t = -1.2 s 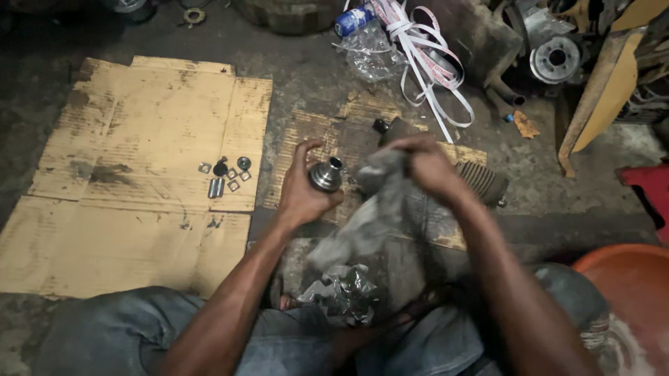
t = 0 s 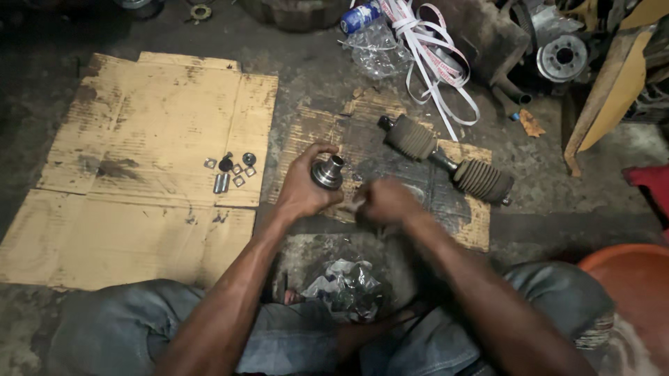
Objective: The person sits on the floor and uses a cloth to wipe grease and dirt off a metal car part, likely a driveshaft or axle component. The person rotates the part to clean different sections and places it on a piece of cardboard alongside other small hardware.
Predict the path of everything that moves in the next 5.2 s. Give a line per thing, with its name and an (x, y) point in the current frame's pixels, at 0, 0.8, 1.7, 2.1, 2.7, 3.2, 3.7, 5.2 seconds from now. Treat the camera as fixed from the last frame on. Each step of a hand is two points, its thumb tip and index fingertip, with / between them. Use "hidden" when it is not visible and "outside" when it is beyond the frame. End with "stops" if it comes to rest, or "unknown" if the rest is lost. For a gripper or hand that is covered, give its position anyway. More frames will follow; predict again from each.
shiny round metal hub part: (327, 172) (355, 190) (360, 202) (364, 208) (365, 211) (341, 179) (340, 176) (335, 192)
dirty grey cloth rag: (402, 201) (383, 204) (402, 210) (405, 209) (406, 214) (379, 205) (406, 201) (353, 192)
left hand: (340, 195)/(335, 150) (362, 214)/(358, 145) (363, 230)/(361, 146) (365, 237)/(364, 148) (369, 239)/(372, 149) (342, 203)/(331, 130) (343, 193)/(319, 134) (322, 203)/(331, 149)
right hand: (361, 215)/(359, 203) (366, 180)/(360, 169) (370, 189)/(359, 185) (367, 190)/(356, 178) (366, 192)/(357, 185) (355, 185)/(352, 183) (345, 194)/(343, 189) (345, 197)/(341, 180)

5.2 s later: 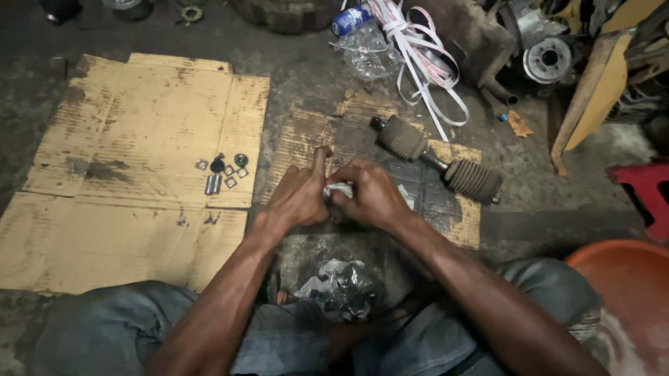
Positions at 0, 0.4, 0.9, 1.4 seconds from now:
shiny round metal hub part: (327, 191) (329, 188) (345, 201) (323, 173)
dirty grey cloth rag: (345, 191) (398, 196) (389, 208) (362, 214)
left hand: (315, 203)/(323, 149) (321, 205)/(330, 152) (328, 217)/(347, 155) (327, 189)/(322, 128)
right hand: (338, 196)/(333, 179) (335, 202)/(331, 192) (346, 186)/(353, 186) (345, 192)/(335, 194)

